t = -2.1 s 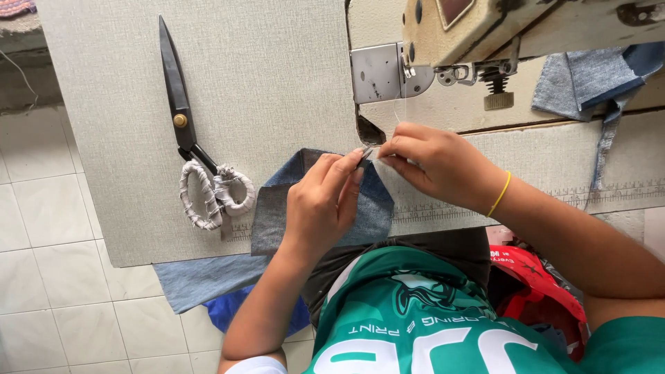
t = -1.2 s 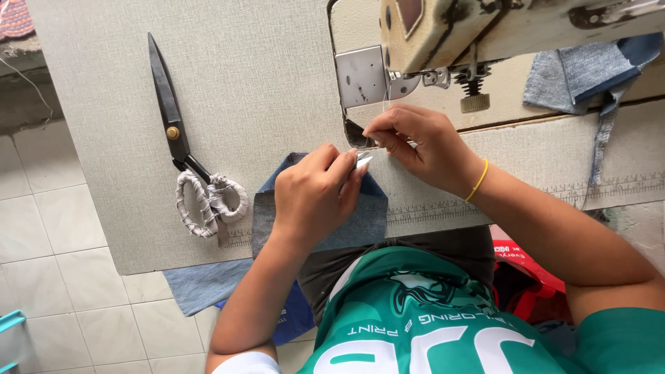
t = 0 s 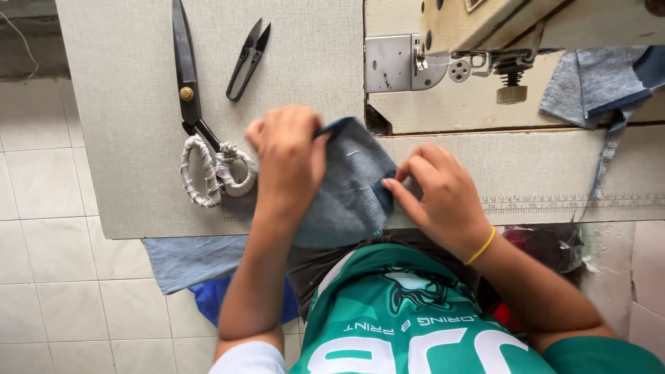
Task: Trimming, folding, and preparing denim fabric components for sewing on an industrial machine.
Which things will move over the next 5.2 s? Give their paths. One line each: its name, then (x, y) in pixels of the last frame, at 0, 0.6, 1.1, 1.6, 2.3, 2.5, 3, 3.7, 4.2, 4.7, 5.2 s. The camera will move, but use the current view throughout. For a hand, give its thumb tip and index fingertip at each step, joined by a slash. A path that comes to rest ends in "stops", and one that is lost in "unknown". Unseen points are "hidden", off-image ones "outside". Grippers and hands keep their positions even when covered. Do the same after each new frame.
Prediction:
denim pocket piece with folded corners: (332, 185) (371, 156) (364, 150) (360, 146) (358, 144) (358, 143) (358, 142) (362, 143) (366, 132) (354, 140) (343, 129)
left hand: (327, 135)/(321, 134) (366, 218)/(371, 173) (370, 244)/(375, 234) (362, 234)/(362, 231) (360, 229)/(357, 231) (359, 227)/(356, 230) (356, 224)/(351, 233) (358, 236)/(368, 225) (390, 215)/(376, 219) (382, 213)/(416, 187) (408, 169)/(422, 125)
right hand: (385, 184)/(401, 185) (466, 179)/(434, 174) (441, 211)/(433, 208) (427, 202)/(424, 201) (426, 197)/(430, 195) (427, 197)/(431, 194) (426, 198)/(433, 194) (427, 202)/(432, 199) (420, 214)/(426, 198) (418, 213)/(426, 181) (414, 183)/(427, 151)

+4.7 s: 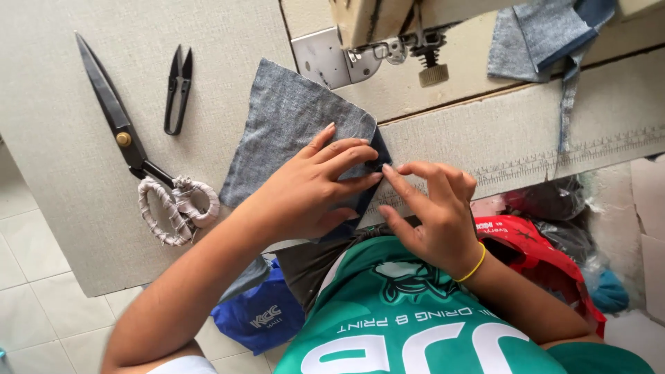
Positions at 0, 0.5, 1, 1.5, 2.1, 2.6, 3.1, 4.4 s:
denim pocket piece with folded corners: (301, 145) (285, 138) (281, 109) (275, 100) (276, 103) (277, 105) (273, 106) (277, 101)
left hand: (349, 212)/(374, 180) (365, 162)/(365, 115) (361, 129)/(360, 82) (359, 118)/(355, 70) (359, 117)/(354, 70) (360, 119)/(353, 68) (357, 120)/(351, 69) (361, 111)/(354, 70)
right hand: (383, 205)/(383, 171) (369, 177)/(375, 141) (369, 131)/(362, 82) (399, 63)/(397, 53) (376, 75)/(374, 55) (399, 73)/(386, 65) (378, 76)/(366, 77) (363, 113)/(361, 74)

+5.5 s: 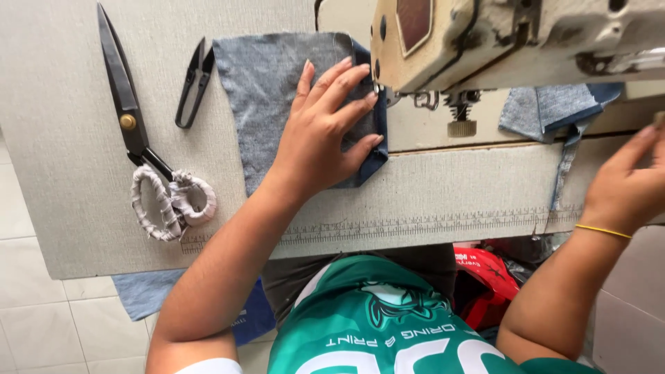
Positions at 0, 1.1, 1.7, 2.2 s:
denim pocket piece with folded corners: (299, 110) (295, 108) (294, 99) (290, 83)
left hand: (378, 136)/(376, 102) (368, 141)/(371, 118) (369, 152)/(368, 145) (367, 134)/(369, 128)
right hand: (651, 130)/(661, 118) (384, 168)/(376, 148) (379, 163)/(375, 141) (374, 154)/(377, 125)

